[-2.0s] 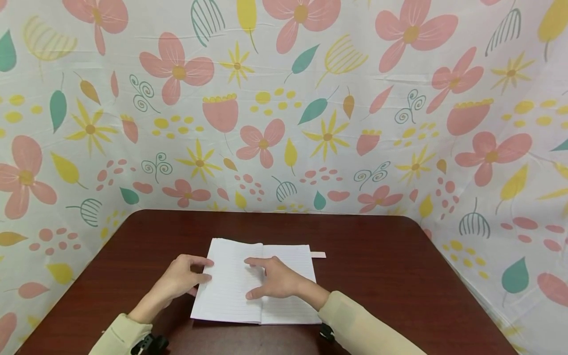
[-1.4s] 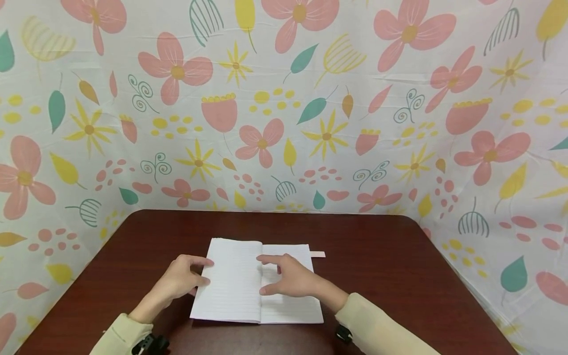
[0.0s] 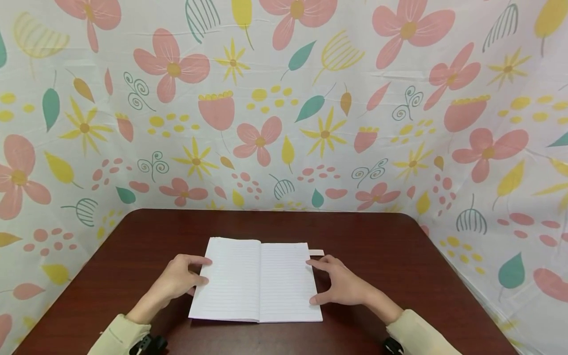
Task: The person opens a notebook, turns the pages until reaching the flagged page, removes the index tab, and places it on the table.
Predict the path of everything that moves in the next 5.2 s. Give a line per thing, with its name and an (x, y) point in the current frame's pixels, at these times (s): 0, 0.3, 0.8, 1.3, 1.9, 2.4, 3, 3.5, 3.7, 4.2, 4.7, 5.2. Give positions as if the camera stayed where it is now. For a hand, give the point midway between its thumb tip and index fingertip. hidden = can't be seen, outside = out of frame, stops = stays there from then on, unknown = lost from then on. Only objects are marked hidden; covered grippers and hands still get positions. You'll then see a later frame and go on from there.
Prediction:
right hand: (317, 280) (318, 283) (317, 283) (317, 285) (317, 285) (316, 286) (313, 284) (309, 283) (306, 281) (300, 280) (293, 276) (289, 273)

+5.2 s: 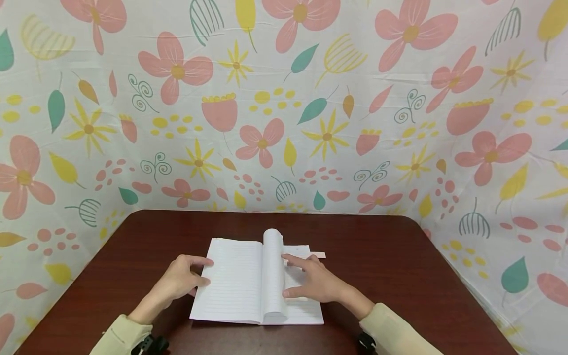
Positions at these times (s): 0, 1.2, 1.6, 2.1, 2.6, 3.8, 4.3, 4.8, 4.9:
right hand: (291, 275) (287, 270) (284, 270) (279, 270) (276, 271) (266, 271) (262, 273) (257, 275) (256, 275)

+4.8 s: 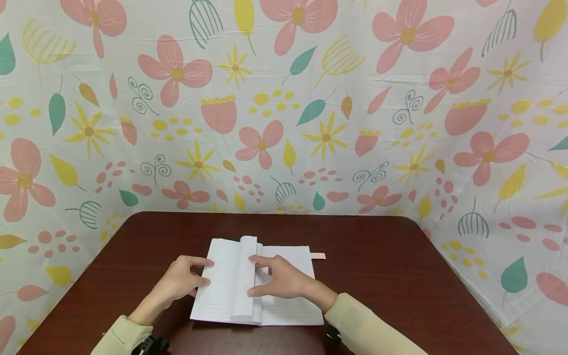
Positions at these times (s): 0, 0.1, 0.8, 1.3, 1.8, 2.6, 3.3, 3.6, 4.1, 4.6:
right hand: (257, 276) (256, 276) (252, 272) (255, 280) (256, 282) (279, 277) (319, 286) (319, 288) (319, 289) (313, 288)

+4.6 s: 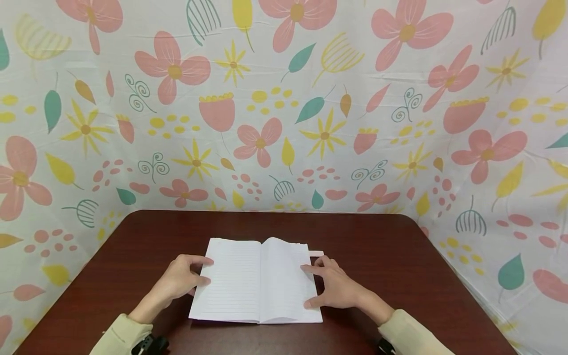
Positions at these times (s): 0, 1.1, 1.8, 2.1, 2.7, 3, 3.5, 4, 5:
right hand: (312, 286) (304, 270) (306, 257) (303, 258) (285, 261) (276, 263) (266, 264) (260, 265) (249, 275)

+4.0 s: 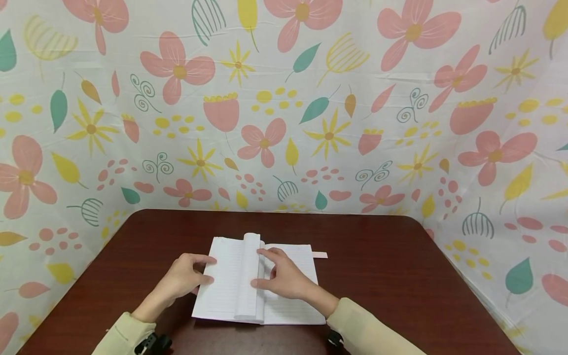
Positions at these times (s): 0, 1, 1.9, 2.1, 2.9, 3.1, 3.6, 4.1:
right hand: (263, 266) (252, 276) (248, 280) (247, 281) (260, 274) (274, 276) (309, 286) (320, 288)

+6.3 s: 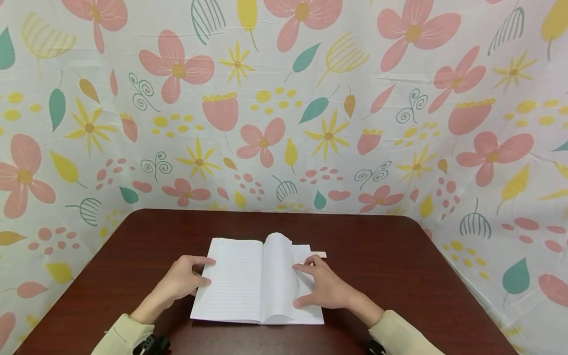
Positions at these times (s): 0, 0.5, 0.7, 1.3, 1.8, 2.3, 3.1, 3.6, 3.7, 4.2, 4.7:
right hand: (302, 285) (292, 282) (286, 279) (271, 277) (260, 279) (254, 282) (248, 285) (257, 283) (264, 281) (297, 282) (317, 288)

